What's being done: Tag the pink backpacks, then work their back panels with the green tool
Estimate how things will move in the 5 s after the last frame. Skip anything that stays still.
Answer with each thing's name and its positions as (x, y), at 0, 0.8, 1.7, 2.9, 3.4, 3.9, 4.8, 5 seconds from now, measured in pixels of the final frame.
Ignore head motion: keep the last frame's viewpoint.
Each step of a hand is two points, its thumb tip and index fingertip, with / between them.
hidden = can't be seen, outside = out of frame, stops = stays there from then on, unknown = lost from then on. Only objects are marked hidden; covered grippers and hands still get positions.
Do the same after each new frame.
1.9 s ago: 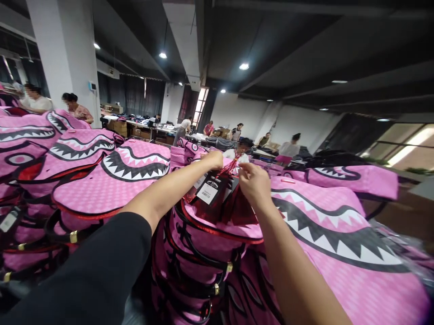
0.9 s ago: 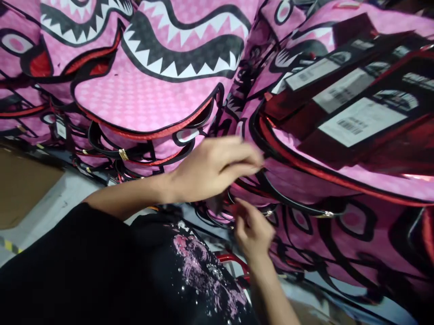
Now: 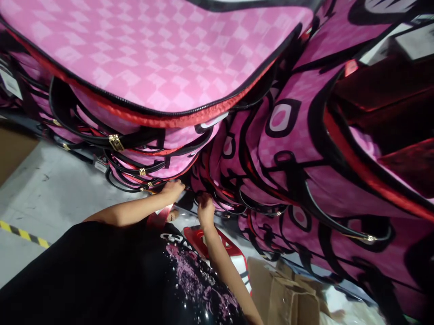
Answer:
black and red hang tag with barcode: (161, 215) (188, 204) (173, 204) (189, 206) stops
left hand: (184, 194)/(181, 190) (190, 194)/(188, 191) (190, 198)/(190, 193) (195, 200)/(197, 203) (193, 195)/(194, 197) (193, 198)/(194, 199) (195, 197)/(191, 197) (195, 198)/(191, 197)
right hand: (202, 200)/(201, 193) (199, 201)/(197, 199) (200, 203)/(199, 203) (200, 193)/(197, 194) (199, 194)/(196, 195) stops

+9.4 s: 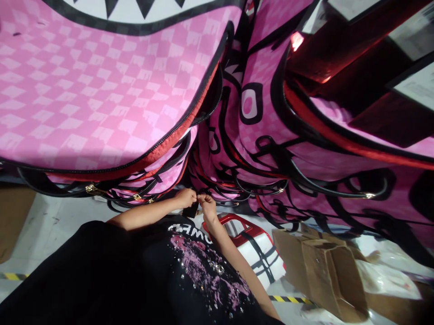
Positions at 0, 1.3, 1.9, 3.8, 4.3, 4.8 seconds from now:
bunch of hang tags with red strings: (370, 63) (370, 63) (370, 63) (432, 45) (366, 60) outside

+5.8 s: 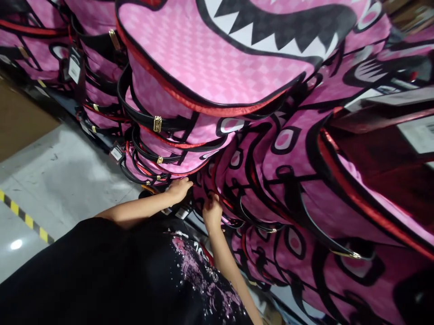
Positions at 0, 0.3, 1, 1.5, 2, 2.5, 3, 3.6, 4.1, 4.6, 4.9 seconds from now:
black and red hang tag with barcode: (167, 209) (169, 209) (189, 204) (190, 202) (187, 208) (190, 208) (191, 209) (191, 210) (190, 208) (195, 216) (195, 215)
left hand: (187, 186)/(191, 189) (196, 186)/(199, 190) (201, 197)/(205, 191) (198, 193)/(204, 195) (203, 197)/(206, 198) (202, 195)/(203, 197) stops

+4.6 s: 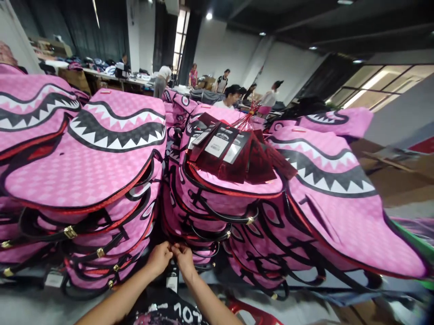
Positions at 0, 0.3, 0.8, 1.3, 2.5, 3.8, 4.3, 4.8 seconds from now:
black and red hang tag with barcode: (172, 279) (172, 278) (172, 279) (172, 279) (177, 283) (159, 261) stops
left hand: (170, 251)/(171, 251) (169, 251)/(171, 253) (170, 253)/(171, 252) (169, 253)/(171, 253) (169, 253)/(171, 254) (255, 113)/(261, 115) (255, 113)/(258, 112) (300, 90)/(303, 86)
right hand: (178, 233)/(178, 229) (172, 238)/(172, 244) (172, 246)/(175, 250) (173, 247)/(175, 250) (173, 245)/(176, 249) (259, 119)/(256, 116) (263, 129)/(257, 127) unknown

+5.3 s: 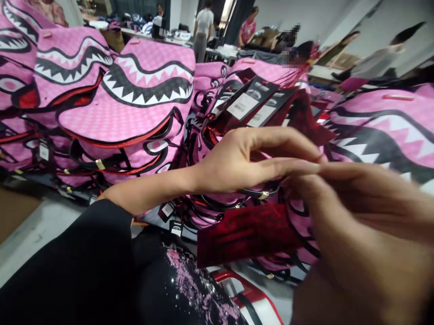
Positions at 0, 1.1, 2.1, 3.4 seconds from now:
black and red hang tag with barcode: (250, 235) (154, 214) hidden hidden
left hand: (316, 170)/(320, 168) (174, 188)/(178, 193) (185, 185)/(188, 185) (183, 184)/(187, 185)

